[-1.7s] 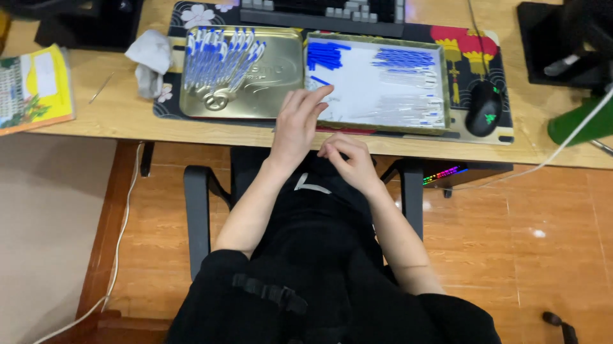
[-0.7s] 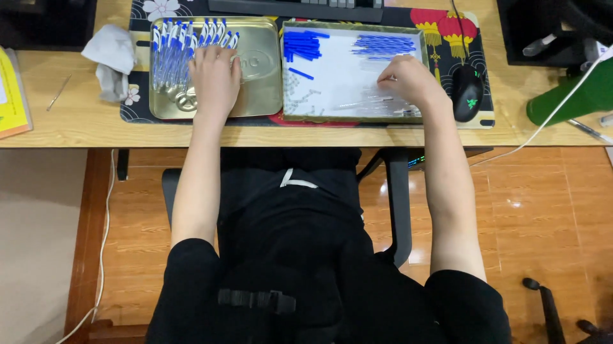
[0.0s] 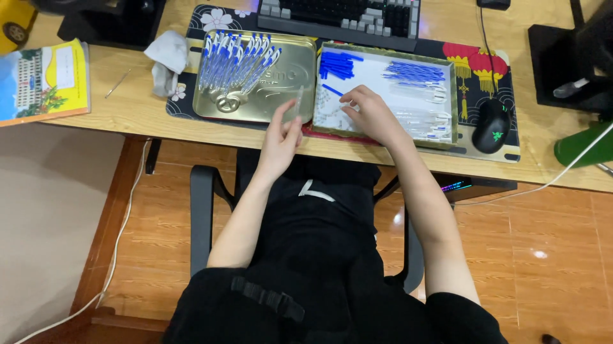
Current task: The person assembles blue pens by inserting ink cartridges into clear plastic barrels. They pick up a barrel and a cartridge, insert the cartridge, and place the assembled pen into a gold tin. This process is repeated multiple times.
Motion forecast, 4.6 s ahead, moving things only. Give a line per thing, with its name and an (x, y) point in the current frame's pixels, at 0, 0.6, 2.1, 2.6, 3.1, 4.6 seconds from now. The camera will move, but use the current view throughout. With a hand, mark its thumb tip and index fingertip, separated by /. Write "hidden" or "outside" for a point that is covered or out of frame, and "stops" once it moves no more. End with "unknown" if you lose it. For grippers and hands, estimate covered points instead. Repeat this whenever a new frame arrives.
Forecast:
clear pen barrel with white clip: (298, 107) (300, 124) (306, 149) (302, 138) stops
left hand: (297, 121)/(296, 102) (308, 140)/(311, 130) (330, 151)/(333, 133) (322, 137)/(325, 120) (322, 133)/(322, 123) (326, 139)/(323, 131)
right hand: (346, 111)/(343, 102) (344, 111)/(338, 105) (337, 144)/(329, 144) (362, 81)/(356, 82) (419, 76)/(416, 75) (337, 130)/(336, 129)

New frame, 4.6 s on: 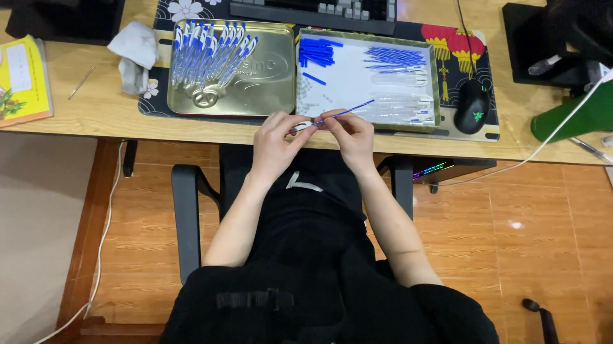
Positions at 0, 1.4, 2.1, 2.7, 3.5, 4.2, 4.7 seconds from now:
short blue pen plunger: (314, 79) (316, 70) (327, 105) (328, 113) (329, 113) (326, 117) hidden
left hand: (314, 129)/(310, 121) (302, 120)/(299, 111) (309, 130)/(310, 121) (305, 129)/(308, 119) (308, 130)/(309, 121) (306, 129)/(308, 121) (314, 130)/(315, 124)
right hand: (324, 119)/(323, 118) (325, 79)/(319, 69) (317, 116)/(319, 107) (313, 119)/(316, 112) (316, 120)/(318, 114) (317, 125)/(318, 110) (317, 126)/(320, 126)

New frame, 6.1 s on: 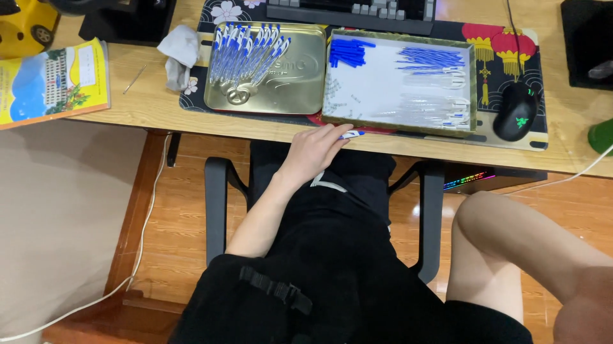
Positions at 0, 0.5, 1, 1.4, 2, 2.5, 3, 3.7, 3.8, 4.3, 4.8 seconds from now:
clear pen barrel with white clip: (335, 138) (341, 136) (334, 140) (340, 141) (217, 62) (225, 53) hidden hidden hidden hidden hidden
left hand: (346, 139)/(351, 128) (350, 141)/(356, 122) (352, 143)/(355, 135) (353, 144)/(355, 135) (228, 62)/(225, 50) (247, 56)/(242, 51) (311, 112)/(312, 108) (309, 139)/(310, 141) (330, 153)/(332, 156) (307, 143)/(303, 141) (284, 137)/(283, 130)
right hand: (608, 268)/(597, 301) (577, 282)/(586, 244) (359, 141)/(372, 92) (373, 138)/(380, 94) (411, 110)/(414, 95) (417, 93)/(417, 88) (429, 98)/(428, 94) (437, 115)/(424, 131) (432, 119)/(419, 135) stops

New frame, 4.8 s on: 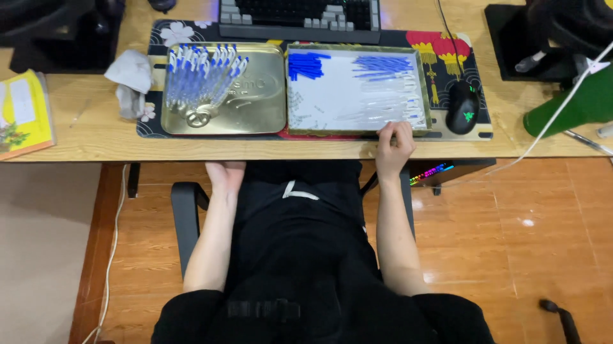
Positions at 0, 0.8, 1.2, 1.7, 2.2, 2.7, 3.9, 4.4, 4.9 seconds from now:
clear pen barrel with white clip: hidden hidden (365, 102) (302, 131) (281, 151) (218, 116) (253, 146) stops
left hand: (253, 154)/(251, 148) (255, 163)/(257, 151) (289, 177)/(295, 172) (289, 166)/(302, 151) (273, 158)/(284, 145) (218, 122)/(230, 113) (267, 146)/(271, 140) (271, 149)/(271, 139) (270, 144)/(271, 136)
right hand: (389, 121)/(380, 136) (380, 112)/(378, 108) (378, 109)/(375, 102) (325, 130)/(317, 124) (289, 155)/(283, 141) (315, 89)/(311, 91) (276, 144)/(276, 139) (274, 142)/(274, 137) (281, 129)/(277, 120)

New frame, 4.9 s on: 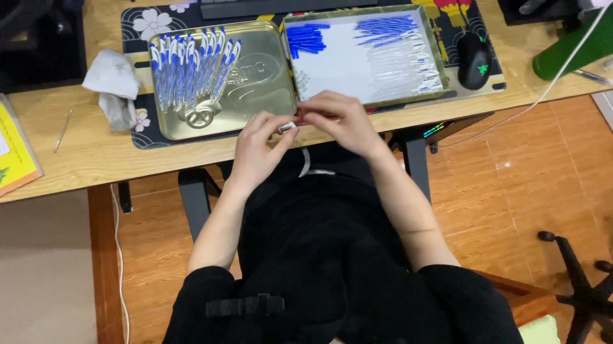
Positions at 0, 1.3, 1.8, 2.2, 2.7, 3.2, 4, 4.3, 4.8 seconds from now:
clear pen barrel with white clip: (275, 133) (269, 129) (269, 131) (277, 133) (274, 133) (257, 127) (231, 122) (253, 140) (283, 150)
thin blue ink cartridge: hidden (357, 67) (332, 96) (327, 108) (314, 110) (302, 104) hidden hidden hidden
short blue pen plunger: hidden hidden hidden hidden hidden hidden hidden (318, 77) (321, 129)
left hand: (295, 131)/(295, 122) (292, 125)/(290, 117) (295, 128)/(295, 120) (300, 131)/(302, 123) (295, 126)/(297, 120) (278, 121)/(279, 113) (241, 120)/(245, 112) (274, 129)/(272, 120) (310, 144)/(310, 134)
right hand: (307, 112)/(301, 103) (351, 41)/(352, 27) (308, 110)/(304, 108) (304, 120)/(303, 119) (296, 122)/(290, 113) (321, 99)/(312, 73) (323, 46)/(317, 44) (309, 85)/(310, 78) (313, 134)/(314, 127)

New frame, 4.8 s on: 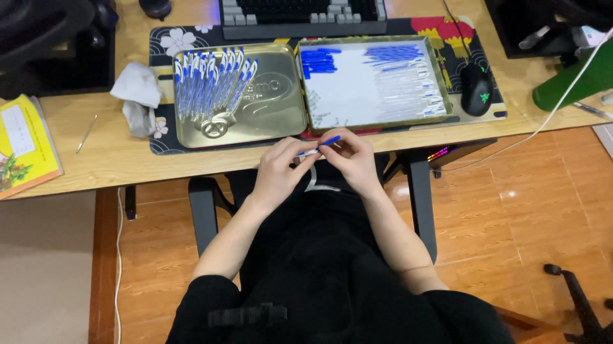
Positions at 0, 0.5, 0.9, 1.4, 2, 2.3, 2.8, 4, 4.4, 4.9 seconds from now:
clear pen barrel with white clip: (293, 158) (285, 156) (284, 154) (289, 157) (292, 142) (306, 152) (243, 83) hidden hidden hidden
short blue pen plunger: (329, 141) (329, 142) (326, 142) (327, 150) (316, 133) hidden hidden hidden hidden hidden
clear pen barrel with white clip: hidden hidden hidden hidden hidden hidden hidden hidden (281, 93) (290, 125)
left hand: (319, 154)/(319, 144) (314, 151)/(314, 143) (313, 149)/(313, 146) (318, 154)/(319, 154) (306, 143)/(310, 127) (323, 152)/(324, 135) (257, 82)/(250, 84) (308, 82)/(306, 98) (298, 90)/(312, 99) (307, 126)/(309, 127)
right hand: (322, 145)/(323, 139) (319, 146)/(318, 140) (320, 145)/(319, 140) (339, 146)/(342, 101) (367, 138)/(370, 90) (336, 150)/(343, 90) (378, 105)/(382, 73) (386, 69)/(385, 70) (325, 113)/(321, 105) (331, 110)/(328, 106)

